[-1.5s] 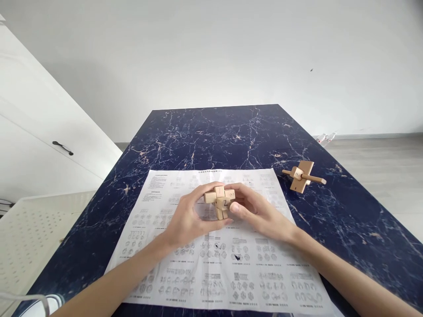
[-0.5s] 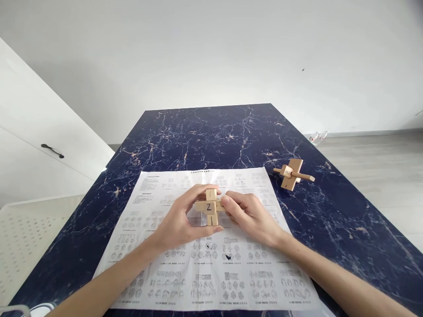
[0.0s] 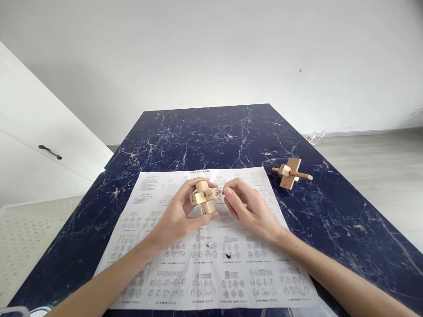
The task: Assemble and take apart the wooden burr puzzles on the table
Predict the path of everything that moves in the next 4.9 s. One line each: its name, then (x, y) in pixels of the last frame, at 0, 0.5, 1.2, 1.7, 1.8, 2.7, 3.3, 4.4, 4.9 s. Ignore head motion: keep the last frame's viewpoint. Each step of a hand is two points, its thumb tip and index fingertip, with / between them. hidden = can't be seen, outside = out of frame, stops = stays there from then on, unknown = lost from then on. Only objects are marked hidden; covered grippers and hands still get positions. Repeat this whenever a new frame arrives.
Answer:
light wooden burr puzzle: (205, 197) (207, 198) (206, 194) (210, 202) (211, 202) (212, 201) (211, 201) (212, 208) (212, 208)
left hand: (219, 215)/(213, 184) (218, 223)/(217, 184) (219, 211)/(215, 183) (223, 222)/(220, 191) (224, 224)/(221, 192) (226, 223)/(220, 201) (224, 221)/(219, 193) (225, 229)/(224, 209) (224, 229)/(220, 213)
right hand: (224, 191)/(227, 201) (219, 202)/(214, 199) (223, 196)/(224, 193) (218, 206)/(217, 202) (219, 206)/(218, 204) (221, 203)/(220, 204) (220, 203)/(221, 201) (219, 210)/(221, 212) (220, 209)/(218, 211)

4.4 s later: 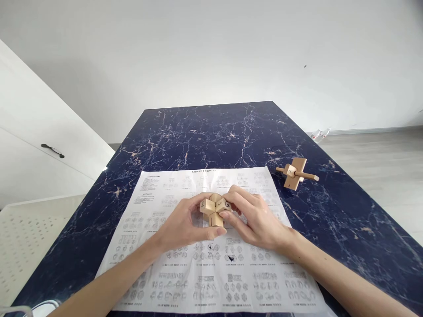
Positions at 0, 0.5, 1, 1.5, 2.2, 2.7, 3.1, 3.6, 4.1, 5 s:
light wooden burr puzzle: (215, 209) (214, 209) (215, 205) (210, 199) (208, 194) (215, 205) (215, 209) (215, 210) (212, 214) (213, 208)
left hand: (228, 231)/(227, 209) (227, 230)/(223, 214) (226, 227)/(223, 208) (220, 223)/(219, 193) (223, 212)/(214, 182) (227, 223)/(222, 190) (227, 230)/(222, 196) (227, 232)/(223, 198) (219, 239)/(221, 219) (221, 233)/(225, 202)
right hand: (222, 211)/(223, 213) (223, 210)/(221, 212) (223, 208)/(221, 207) (222, 210)/(222, 206) (228, 198)/(231, 201) (223, 206)/(238, 216) (223, 208)/(236, 218) (223, 208)/(232, 217) (223, 211)/(218, 210) (224, 207)/(219, 199)

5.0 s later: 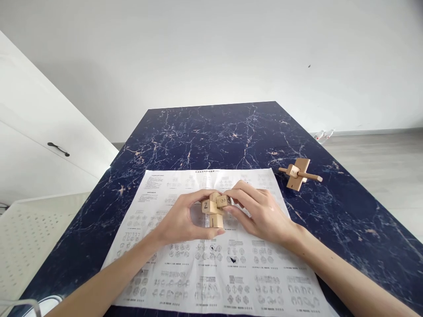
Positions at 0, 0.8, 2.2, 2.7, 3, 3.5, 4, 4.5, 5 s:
light wooden burr puzzle: (215, 208) (212, 202) (216, 206) (212, 197) (214, 198) (204, 188) (206, 190) (215, 193) (214, 200)
light notched wooden bar: hidden hidden hidden hidden hidden (235, 169) (225, 183) (221, 192) hidden
left hand: (224, 232)/(227, 202) (222, 225)/(221, 192) (227, 231)/(226, 199) (223, 221)/(221, 193) (224, 220)/(221, 195) (218, 204)/(210, 180) (221, 207)/(211, 181) (223, 214)/(217, 183) (225, 222)/(223, 187)
right hand: (226, 207)/(221, 199) (225, 207)/(225, 210) (228, 202)/(223, 200) (224, 209)/(222, 203) (226, 205)/(224, 204) (240, 179)/(239, 180) (234, 186)/(234, 185) (230, 198)/(226, 194) (225, 205)/(225, 204)

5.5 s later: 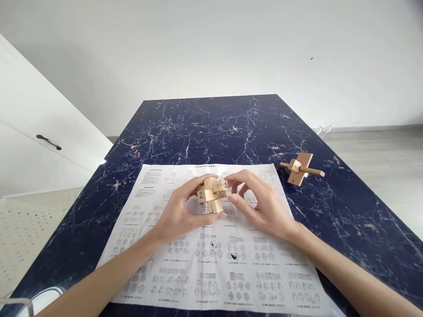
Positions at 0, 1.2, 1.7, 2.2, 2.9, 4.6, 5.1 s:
light wooden burr puzzle: (213, 193) (203, 184) (189, 228) (196, 200) (170, 177) (131, 183) (131, 183)
brown flat-slat wooden cross puzzle: (299, 168) (299, 168) (299, 168) (299, 168) (299, 168) (287, 169) (219, 185)
light notched wooden bar: hidden (228, 177) (224, 189) hidden hidden hidden hidden
light notched wooden bar: hidden hidden (214, 219) (216, 185) hidden hidden hidden
left hand: (225, 213)/(221, 178) (217, 206)/(208, 171) (201, 257)/(192, 227) (210, 214)/(196, 185) (186, 178)/(182, 172) (219, 229)/(217, 195) (214, 210)/(206, 177)
right hand: (228, 196)/(224, 185) (232, 179)/(235, 176) (232, 223)/(225, 214) (237, 192)/(234, 186) (280, 258)/(268, 244) (296, 161)/(289, 167) (226, 171)/(228, 186)

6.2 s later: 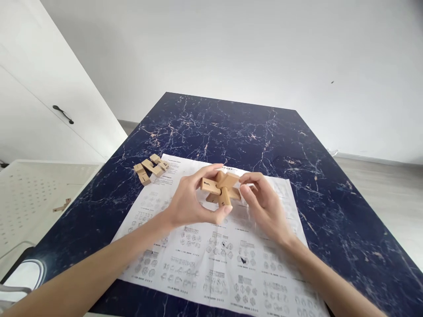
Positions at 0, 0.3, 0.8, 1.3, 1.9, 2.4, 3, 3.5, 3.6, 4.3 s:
brown flat-slat wooden cross puzzle: (223, 189) (224, 193) (235, 181) (234, 190) (240, 177) (217, 217) (212, 262) (218, 261) (217, 262) (192, 282)
brown notched wooden slat: hidden hidden (237, 179) (237, 194) (191, 195) (165, 210) stops
left hand: (225, 209)/(227, 167) (228, 218)/(226, 166) (235, 196)/(231, 185) (234, 205)/(222, 210) (184, 190)/(179, 202) (177, 227)/(170, 190) (223, 316)/(222, 216) (200, 271)/(192, 259) (196, 272)/(187, 263) (159, 302)/(153, 298)
right hand: (241, 186)/(237, 188) (237, 191)/(240, 213) (244, 183)/(246, 204) (242, 187)/(246, 207) (250, 179)/(249, 194) (234, 219)/(238, 235) (210, 282)/(207, 253) (212, 281)/(209, 250) (212, 279)/(210, 250) (181, 313)/(188, 262)

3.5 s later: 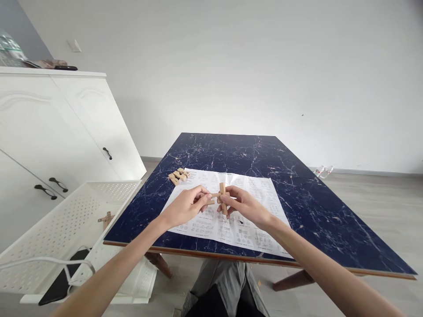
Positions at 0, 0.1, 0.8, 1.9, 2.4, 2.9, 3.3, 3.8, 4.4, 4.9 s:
brown flat-slat wooden cross puzzle: (223, 198) (222, 198) (211, 205) (190, 195) (191, 196) (198, 198) (180, 199) stops
left hand: (214, 195)/(211, 203) (213, 196)/(208, 204) (199, 206)/(194, 215) (177, 193)/(173, 199) (186, 194)/(180, 198) (204, 204)/(202, 189) (182, 209)/(194, 198) (190, 212)/(182, 192) (181, 211)/(177, 191) (172, 206)/(172, 190)
right hand: (219, 196)/(218, 197) (219, 196)/(219, 197) (208, 204)/(209, 203) (203, 201)/(206, 198) (194, 197)/(199, 195) unknown

